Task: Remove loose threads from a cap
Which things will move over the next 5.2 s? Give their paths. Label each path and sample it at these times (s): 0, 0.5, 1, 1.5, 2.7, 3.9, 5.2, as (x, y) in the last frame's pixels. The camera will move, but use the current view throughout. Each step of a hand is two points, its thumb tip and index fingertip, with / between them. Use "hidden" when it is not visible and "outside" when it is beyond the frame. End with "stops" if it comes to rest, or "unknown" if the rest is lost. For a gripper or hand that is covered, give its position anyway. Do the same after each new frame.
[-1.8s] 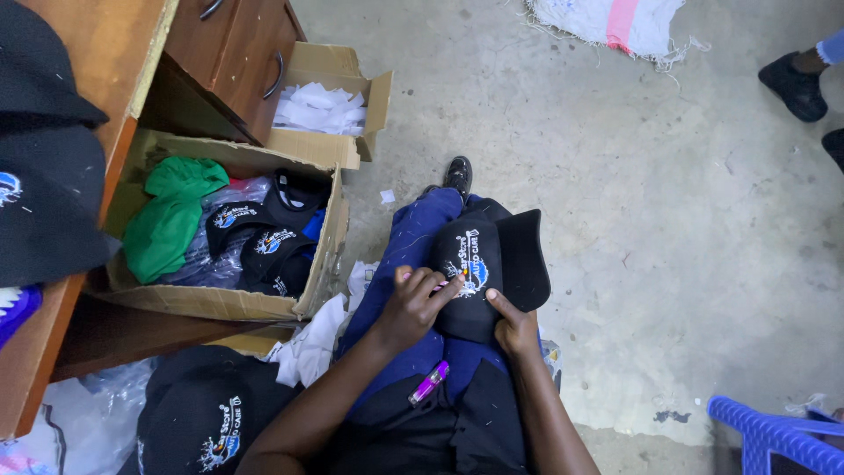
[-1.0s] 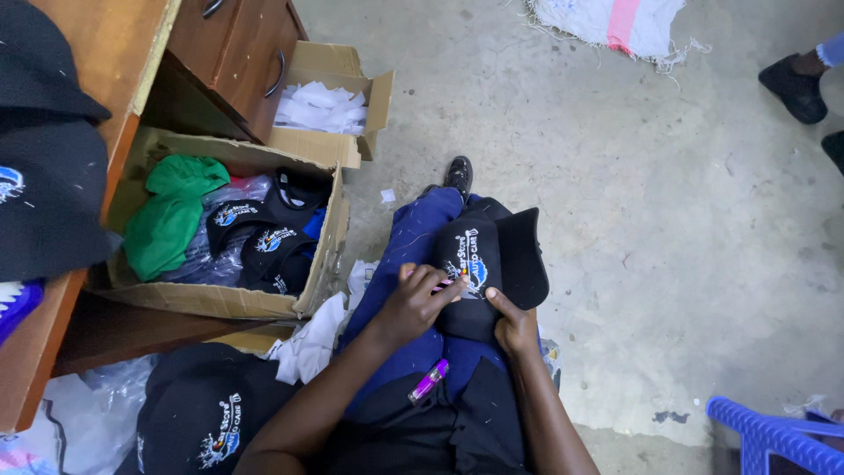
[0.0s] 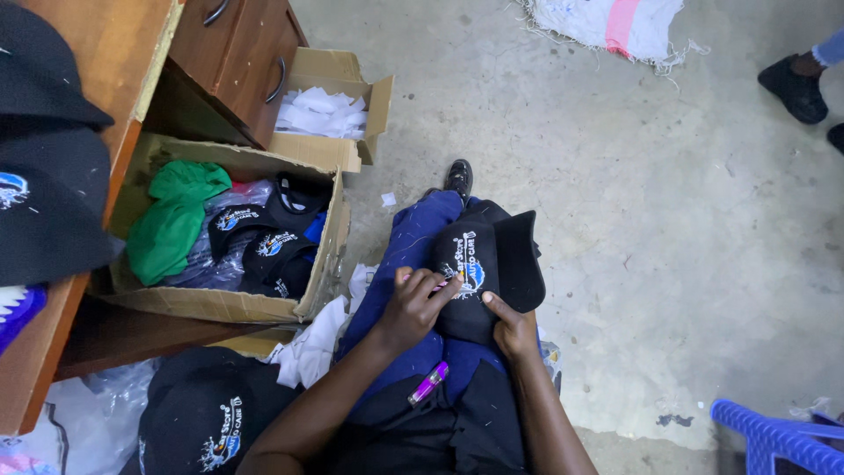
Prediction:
pink thread snips: (443, 284) (451, 296) (460, 298) (467, 290) (464, 293) (457, 292) (436, 278)
left hand: (449, 301)/(464, 288) (459, 308)/(459, 285) (468, 311)/(463, 290) (473, 310)/(468, 289) (466, 309)/(471, 288) (464, 302)/(467, 282) (445, 298)/(459, 281)
right hand: (480, 295)/(487, 274) (477, 301)/(482, 279) (479, 299)/(491, 271) (499, 296)/(493, 276) (493, 295)/(493, 271) (471, 311)/(482, 282) (493, 311)/(497, 280)

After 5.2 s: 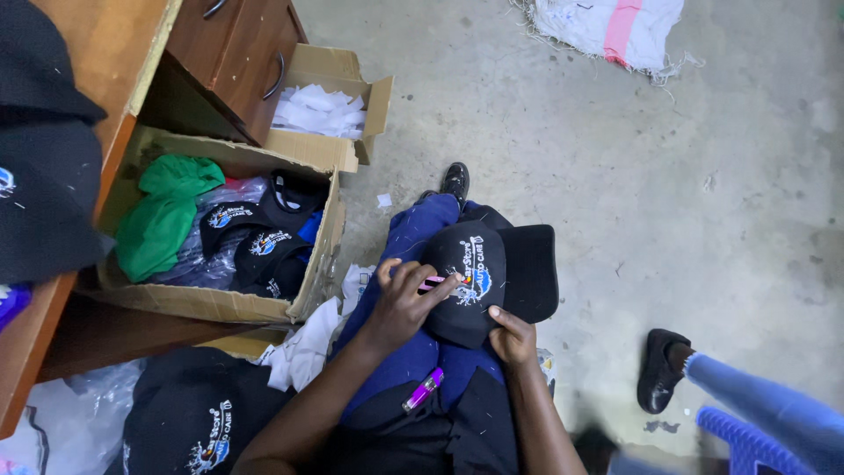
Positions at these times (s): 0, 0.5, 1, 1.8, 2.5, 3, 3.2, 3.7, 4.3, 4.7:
black embroidered cap: (487, 278) (487, 279) (482, 281) (482, 281) (478, 282) stops
pink thread snips: (437, 282) (435, 281) (437, 282) (428, 284) (428, 282) (429, 283) (427, 284) stops
right hand: (491, 315)/(495, 284) (498, 313)/(506, 283) (494, 313)/(502, 283) (483, 321)/(487, 296) (481, 319)/(470, 305) (472, 318)/(475, 297) (470, 313)/(469, 296) (482, 313)/(470, 309) (468, 321)/(471, 301) (468, 320)/(471, 300)

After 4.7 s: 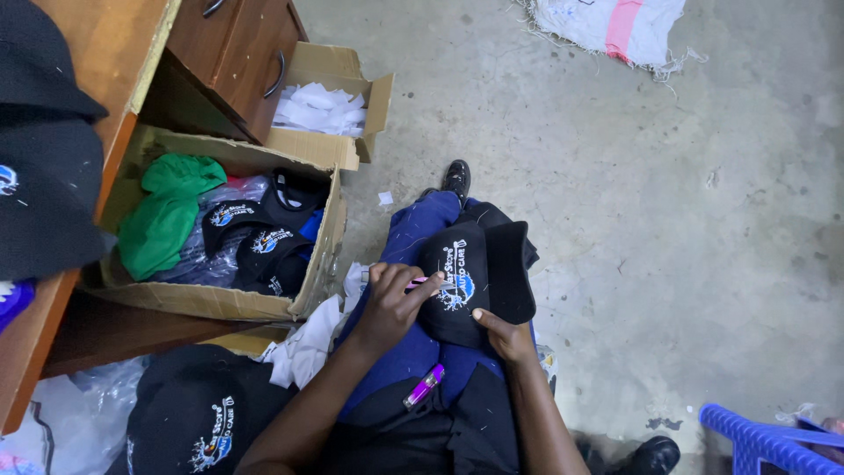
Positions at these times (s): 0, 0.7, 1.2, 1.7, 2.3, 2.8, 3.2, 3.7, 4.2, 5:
pink thread snips: (421, 282) (451, 296) (453, 296) (450, 298) (448, 294) (436, 273) (433, 275) (432, 274) (437, 274) (430, 271)
left hand: (431, 296)/(445, 285) (459, 314)/(455, 291) (463, 313)/(456, 292) (464, 311)/(456, 291) (462, 306)/(457, 284) (446, 293)/(459, 274) (441, 292)/(452, 285) (446, 291)/(456, 277) stops

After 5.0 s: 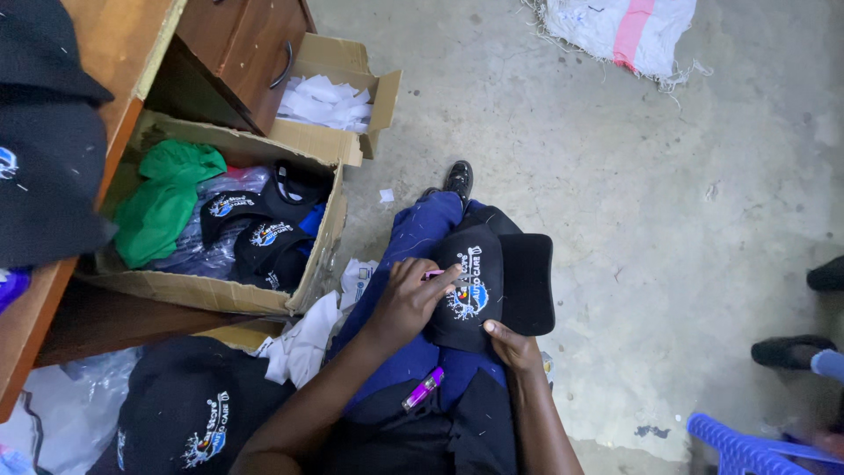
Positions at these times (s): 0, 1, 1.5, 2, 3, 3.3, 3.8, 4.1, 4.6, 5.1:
black embroidered cap: (489, 285) (491, 284) (493, 283) (483, 284) (456, 249) (454, 274) (462, 285) stops
pink thread snips: (438, 274) (442, 279) (444, 277) (401, 266) (407, 315) (440, 337) (451, 319) (442, 306) (452, 310) (462, 314)
left hand: (454, 297)/(462, 277) (459, 294)/(466, 275) (455, 294)/(462, 273) (431, 272)/(419, 241) (425, 308)/(432, 323) (461, 358)/(458, 381) (458, 312)/(472, 279) (457, 308)/(473, 281) (446, 307)/(437, 267) (462, 330)/(464, 299)
right hand: (481, 331)/(485, 301) (481, 333)/(480, 309) (475, 335)/(471, 324) (494, 330)/(491, 311) (492, 313)/(468, 303) (487, 301)/(488, 280) (508, 287)/(534, 278) (478, 292)/(515, 277) (479, 290)/(480, 279) (484, 289)/(482, 281)

